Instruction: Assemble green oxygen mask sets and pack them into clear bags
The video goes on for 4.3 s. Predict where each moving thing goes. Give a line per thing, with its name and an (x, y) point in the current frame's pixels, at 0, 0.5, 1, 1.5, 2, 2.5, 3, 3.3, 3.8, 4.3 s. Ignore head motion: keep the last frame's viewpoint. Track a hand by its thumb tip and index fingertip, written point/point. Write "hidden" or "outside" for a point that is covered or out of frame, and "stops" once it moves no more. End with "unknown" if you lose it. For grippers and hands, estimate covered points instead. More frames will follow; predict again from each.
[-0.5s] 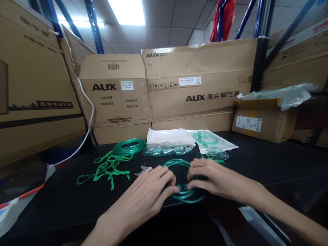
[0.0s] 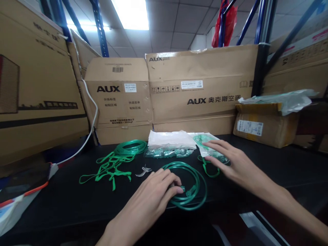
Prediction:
coiled green oxygen tubing: (186, 185) (185, 186) (185, 187) (184, 187) (182, 188) (181, 191) stops
clear oxygen mask with green strap: (218, 158) (229, 142) (224, 147) (200, 170) (198, 180) (196, 182) (196, 185) (197, 184) (199, 182) (198, 180)
left hand: (180, 187)/(180, 190) (178, 188)/(181, 192) (178, 188)/(181, 192) (176, 182)/(180, 185) (175, 183)/(180, 185) (174, 183)/(179, 184) (177, 186)/(182, 188) (178, 187)/(181, 188) (177, 185)/(181, 184) (176, 185)/(182, 179)
right hand: (206, 160)/(200, 148) (224, 137)/(224, 139) (222, 135)/(218, 140) (194, 175)/(192, 163) (188, 189)/(187, 177) (190, 189)/(189, 183) (191, 193)/(188, 184) (191, 194)/(189, 185) (189, 190)/(190, 184) (190, 186)/(190, 182)

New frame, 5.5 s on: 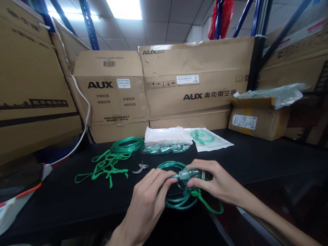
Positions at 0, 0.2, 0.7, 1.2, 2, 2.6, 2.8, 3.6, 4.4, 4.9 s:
right hand: (185, 184)/(184, 177) (185, 186)/(183, 177) (186, 187)/(185, 176) (187, 186)/(183, 175) (186, 185)/(186, 179) (185, 184)/(186, 177) (186, 184)/(186, 177) (187, 186)/(187, 178) (188, 187)/(182, 168) (188, 190)/(183, 173)

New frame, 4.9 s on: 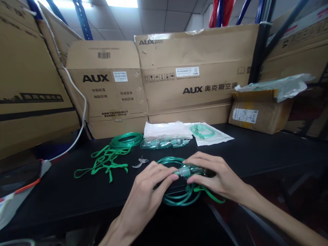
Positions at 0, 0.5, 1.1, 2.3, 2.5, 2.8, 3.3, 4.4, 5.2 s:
coiled green oxygen tubing: (178, 182) (178, 183) (178, 183) (176, 179) (177, 179) (177, 179) (178, 179) (176, 180) (173, 179)
left hand: (174, 175)/(181, 175) (175, 176)/(181, 172) (173, 176)/(180, 174) (177, 180)/(182, 178) (178, 182)/(184, 181) (178, 181)/(185, 182) (176, 176)/(181, 173) (173, 175)/(177, 177) (175, 178)/(180, 183)
right hand: (187, 183)/(182, 166) (187, 178)/(184, 170) (187, 180)/(186, 175) (192, 186)/(185, 167) (192, 187)/(183, 168) (192, 187)/(181, 167) (186, 177)/(183, 168) (187, 179)/(182, 170) (189, 184)/(183, 167)

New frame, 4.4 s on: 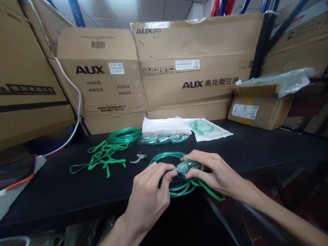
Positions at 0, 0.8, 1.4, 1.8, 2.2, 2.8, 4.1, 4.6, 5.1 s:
coiled green oxygen tubing: (174, 175) (171, 174) (171, 173) (172, 173) (172, 174) (170, 175) (179, 172) (193, 188) (197, 184)
clear oxygen mask with green strap: (190, 168) (187, 169) (188, 168) (188, 166) (192, 168) (192, 170) (192, 154) (203, 157) (202, 152)
left hand: (171, 170)/(176, 173) (173, 173)/(178, 178) (171, 171)/(179, 172) (172, 172)/(178, 171) (171, 170)/(174, 169) (171, 174)/(177, 178) (181, 195)/(187, 187) (178, 163)/(183, 154) (180, 146)/(173, 155)
right hand: (185, 174)/(180, 165) (188, 179)/(181, 163) (186, 181)/(180, 162) (185, 177)/(179, 160) (184, 182)/(181, 164) (185, 183)/(182, 169) (207, 205)/(206, 217) (199, 196)/(195, 211) (208, 179)/(211, 195)

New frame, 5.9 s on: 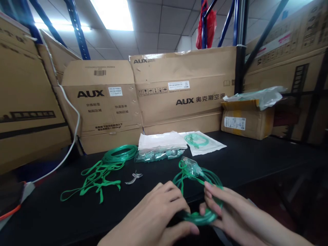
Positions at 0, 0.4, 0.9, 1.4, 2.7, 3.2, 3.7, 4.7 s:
coiled green oxygen tubing: (198, 196) (199, 182) (200, 181) (205, 177) hidden hidden hidden (200, 191)
clear oxygen mask with green strap: (190, 168) (195, 159) (196, 160) (200, 155) hidden hidden hidden (195, 167)
clear bag with white backing: (162, 140) (162, 140) (159, 140) (157, 139) (157, 165) (153, 164) (154, 164) (156, 167)
left hand: (197, 233)/(192, 221) (187, 151)/(184, 153) unknown
right hand: (207, 186)/(215, 201) (213, 176)/(208, 182) (210, 176)/(203, 180) (220, 171)/(209, 170) unknown

